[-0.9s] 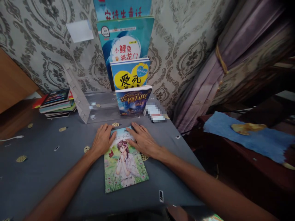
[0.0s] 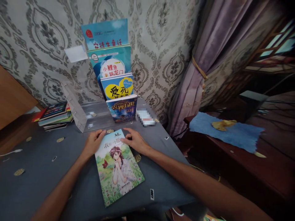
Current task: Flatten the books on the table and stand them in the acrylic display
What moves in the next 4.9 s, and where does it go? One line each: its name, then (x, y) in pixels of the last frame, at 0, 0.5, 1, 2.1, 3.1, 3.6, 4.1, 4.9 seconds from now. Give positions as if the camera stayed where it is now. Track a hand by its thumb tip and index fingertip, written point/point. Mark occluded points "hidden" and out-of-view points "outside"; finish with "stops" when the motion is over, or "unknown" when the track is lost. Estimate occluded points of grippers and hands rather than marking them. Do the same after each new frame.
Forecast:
green book with girl on cover: (118, 165) (112, 152) (118, 144) (122, 136) (125, 110) (121, 95) (123, 100) (122, 102)
left hand: (106, 131)/(101, 140) (99, 116)/(99, 120) (110, 131)/(111, 132) (109, 136)/(113, 130) (116, 115)/(115, 114) (111, 103)/(111, 101) (112, 107)/(112, 107) (110, 109)/(110, 108)
right hand: (120, 139)/(120, 131) (120, 149)/(119, 149) (124, 136)/(123, 139) (129, 126)/(126, 130) (131, 105)/(129, 107) (129, 94)/(127, 95) unknown

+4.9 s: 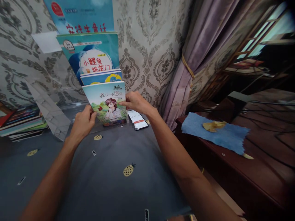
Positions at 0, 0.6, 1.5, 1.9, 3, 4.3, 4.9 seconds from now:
green book with girl on cover: (108, 106) (110, 109) (110, 112) stops
left hand: (95, 113)/(96, 113) (97, 117)/(98, 116) (98, 117)/(96, 116) (98, 117)/(96, 117) (97, 120)/(97, 118) stops
right hand: (118, 104)/(124, 108) (121, 108)/(126, 109) (123, 106)/(124, 106) stops

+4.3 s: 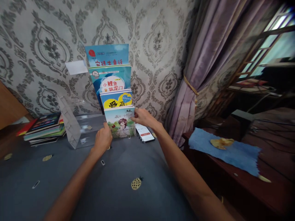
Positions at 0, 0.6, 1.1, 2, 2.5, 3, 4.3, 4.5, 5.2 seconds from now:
left hand: (107, 130)/(107, 128) (107, 130)/(107, 128) (108, 130)/(108, 129) (107, 144)/(108, 135) (112, 148)/(116, 145) (113, 149)/(116, 149) (103, 143)/(105, 142) (47, 126)/(53, 124) (59, 125)/(52, 120)
right hand: (132, 118)/(132, 118) (133, 119)/(132, 117) (134, 120)/(133, 119) (128, 154)/(124, 150) (130, 153)/(125, 151) (131, 153)/(126, 150) (128, 159)/(122, 159) (128, 158)/(122, 158) (125, 159)/(121, 160)

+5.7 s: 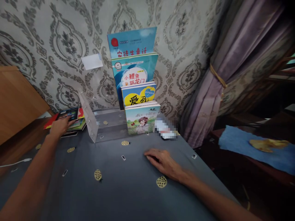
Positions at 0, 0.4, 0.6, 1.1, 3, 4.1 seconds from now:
black book with blue stripes: (67, 117) (66, 117) (64, 119) (64, 136) (82, 179) (148, 185)
left hand: (75, 119)/(70, 118) (67, 122)/(69, 120) (68, 126)/(69, 123) (71, 141)/(72, 137) (92, 194)/(99, 181) (152, 179)/(150, 179)
right hand: (148, 156)/(143, 156) (148, 157)/(143, 157) (148, 157)/(143, 157) (172, 149)/(168, 163) (208, 160)/(190, 179) (139, 161)/(134, 154)

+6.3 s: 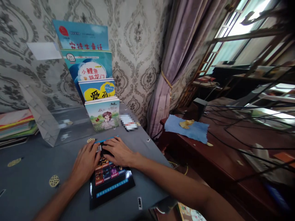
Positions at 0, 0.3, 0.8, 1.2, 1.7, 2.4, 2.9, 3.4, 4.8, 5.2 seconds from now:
black book with blue stripes: (110, 169) (109, 170) (113, 168) (117, 167) (116, 163) (116, 162) (115, 160) (116, 160) (114, 159) (112, 165)
left hand: (99, 150)/(100, 145) (99, 150)/(100, 143) (98, 150)/(96, 146) (100, 155)/(95, 156) (99, 149)/(101, 149) (99, 150)/(99, 150) (98, 150)/(96, 152) (99, 150)/(97, 152) (102, 179)/(113, 163) (93, 164)/(106, 157)
right hand: (104, 155)/(101, 149) (104, 155)/(101, 149) (108, 153)/(105, 146) (111, 148)/(108, 144) (110, 149)/(102, 141) (125, 146)/(122, 143) (124, 145)/(120, 144) (130, 140)/(127, 141) (130, 142)/(127, 143) (132, 159)/(130, 161)

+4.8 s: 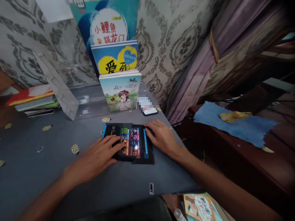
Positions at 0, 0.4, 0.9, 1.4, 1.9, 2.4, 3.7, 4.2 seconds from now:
black book with blue stripes: (128, 142) (126, 148) (126, 149) (121, 149) (120, 148) (108, 152) stops
left hand: (115, 158)/(127, 146) (107, 143)/(120, 139) (110, 142)/(117, 134) (105, 138)/(113, 130) (117, 131)/(117, 131) (132, 135)/(125, 132) (114, 126)/(115, 125) (106, 123)/(111, 119)
right hand: (147, 129)/(144, 129) (149, 147)/(145, 148) (117, 128)/(112, 126) (125, 127)/(122, 124) (137, 124)/(129, 118) (137, 124)/(130, 118) (135, 124)/(130, 124) (124, 126)/(117, 124)

